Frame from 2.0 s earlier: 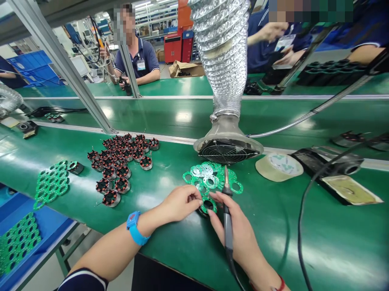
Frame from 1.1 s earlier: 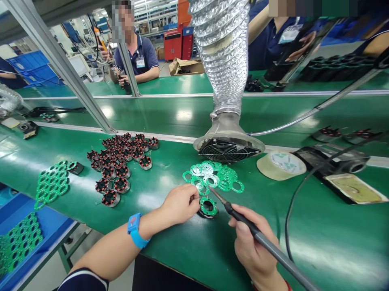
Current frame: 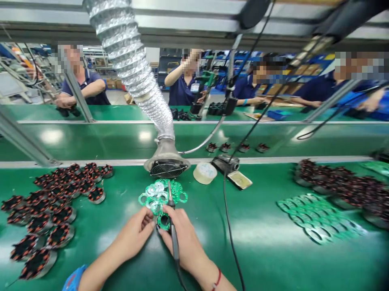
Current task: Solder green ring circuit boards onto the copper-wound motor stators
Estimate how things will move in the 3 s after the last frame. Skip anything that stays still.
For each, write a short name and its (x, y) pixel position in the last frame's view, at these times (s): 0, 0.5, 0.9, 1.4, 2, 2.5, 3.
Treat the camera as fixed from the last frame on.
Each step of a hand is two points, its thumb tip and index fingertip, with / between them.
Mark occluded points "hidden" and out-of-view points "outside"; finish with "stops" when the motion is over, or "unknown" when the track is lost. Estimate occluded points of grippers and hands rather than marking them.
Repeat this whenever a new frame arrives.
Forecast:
soldering iron: (174, 233) (178, 231) (170, 235) (163, 245) (175, 238) (191, 233) (194, 240)
copper-wound stator with green ring board: (163, 221) (165, 220) (161, 225) (154, 230) (159, 227) stops
left hand: (153, 223)/(154, 224) (159, 227)/(154, 230) (155, 219)/(151, 226) (152, 221)/(153, 212) (153, 222)/(153, 224) (150, 220)/(149, 224) (150, 220)/(150, 224)
right hand: (166, 230)/(161, 208) (167, 231)/(168, 209) (163, 236)/(160, 214) (162, 247)/(150, 228) (165, 229)/(160, 217) (179, 227)/(176, 215) (181, 234)/(175, 227)

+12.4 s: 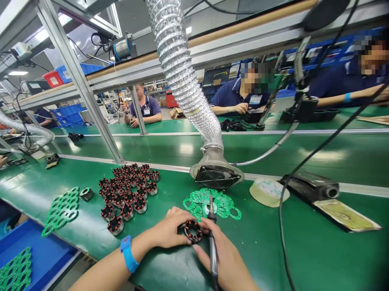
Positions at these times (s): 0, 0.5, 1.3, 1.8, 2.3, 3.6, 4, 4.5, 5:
soldering iron: (213, 244) (250, 247) (255, 256) (251, 252) (239, 253) (207, 237) (224, 261) (230, 260) (216, 249)
copper-wound motor stator: (193, 231) (192, 227) (196, 222) (197, 223) (195, 225) (199, 231) (202, 239) (204, 241) (202, 236)
green ring circuit board: hidden (213, 226) (213, 226) (213, 226) (216, 229) (199, 226) (203, 234) (204, 237) (203, 233)
left hand: (193, 248)/(198, 223) (195, 241)/(200, 222) (194, 226)/(205, 216) (192, 225)/(205, 219) (198, 237)/(198, 219) (199, 237)/(204, 227) (208, 249)/(211, 230) (207, 244)/(215, 236) (199, 246)/(204, 219)
right hand: (200, 244)/(200, 220) (231, 232)/(226, 218) (238, 244)/(233, 242) (239, 245)/(234, 235) (219, 241)/(221, 229) (201, 233)/(194, 216) (216, 248)/(207, 228) (215, 244)/(217, 229) (210, 243)/(200, 220)

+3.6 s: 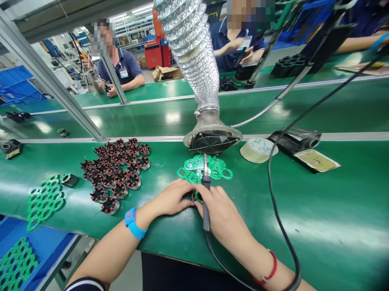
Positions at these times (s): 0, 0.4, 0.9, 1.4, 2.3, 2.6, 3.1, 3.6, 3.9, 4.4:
soldering iron: (206, 204) (222, 220) (227, 217) (214, 211) (224, 215) (239, 214) (232, 210) (223, 203) (223, 205) (216, 209)
copper-wound motor stator: (196, 198) (201, 205) (202, 206) (200, 202) (198, 198) (199, 200) (199, 199) (203, 196) (203, 196) (200, 201)
green ring circuit board: (198, 196) (202, 201) (202, 203) (201, 199) (199, 195) (199, 196) (199, 196) (203, 192) (204, 193) (200, 198)
left hand: (197, 203)/(200, 194) (206, 212)/(208, 196) (206, 209)/(212, 200) (197, 210)/(200, 186) (187, 193)/(188, 197) (185, 194)/(186, 196) (186, 194)/(186, 197) (198, 197)/(190, 197) (193, 198)/(195, 199) (194, 195)/(194, 198)
right hand: (199, 200)/(192, 187) (213, 210)/(205, 194) (212, 207)/(213, 194) (208, 207)/(197, 189) (209, 201)/(205, 188) (226, 208)/(218, 202) (216, 199)/(214, 182) (206, 197)/(208, 182) (206, 200)/(207, 185) (201, 205)/(200, 189)

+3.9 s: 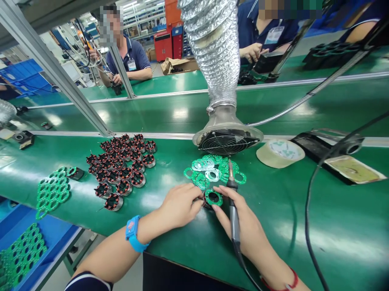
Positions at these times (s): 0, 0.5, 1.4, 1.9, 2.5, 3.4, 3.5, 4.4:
soldering iron: (234, 213) (227, 217) (253, 225) (251, 220) (230, 215) (245, 222) (252, 225) (236, 214)
left hand: (201, 202)/(202, 202) (202, 198)/(201, 202) (193, 199)/(195, 202) (194, 199)/(194, 201) (197, 201)/(200, 204) (195, 195)/(197, 199) stops
right hand: (214, 205)/(217, 188) (209, 210)/(209, 192) (243, 219)/(231, 207) (237, 213)/(233, 198) (211, 208)/(213, 187) (229, 211)/(226, 196) (236, 217)/(229, 206) (218, 204)/(218, 187)

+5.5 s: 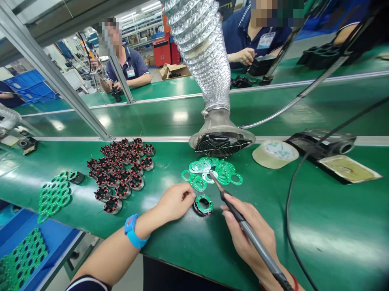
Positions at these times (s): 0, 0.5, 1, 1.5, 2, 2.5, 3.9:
soldering iron: (243, 226) (250, 228) (251, 223) (226, 218) (230, 214) (227, 218) (241, 221)
copper-wound motor stator: (203, 206) (203, 207) (204, 206) (204, 206) (205, 204) (211, 206) (222, 201)
green ring circuit board: (204, 204) (204, 204) (204, 203) (205, 203) (205, 202) (211, 204) (223, 198)
left hand: (193, 195)/(192, 201) (193, 198)/(191, 203) (192, 197)/(192, 201) (192, 196)/(193, 202) (207, 216)/(203, 191) (208, 215)/(215, 198) (195, 204)/(223, 207)
right hand: (226, 211)/(223, 196) (233, 219)/(225, 212) (232, 209)/(231, 193) (211, 208)/(209, 190) (213, 206)/(215, 191) (211, 207)/(213, 190) (215, 212)/(225, 195)

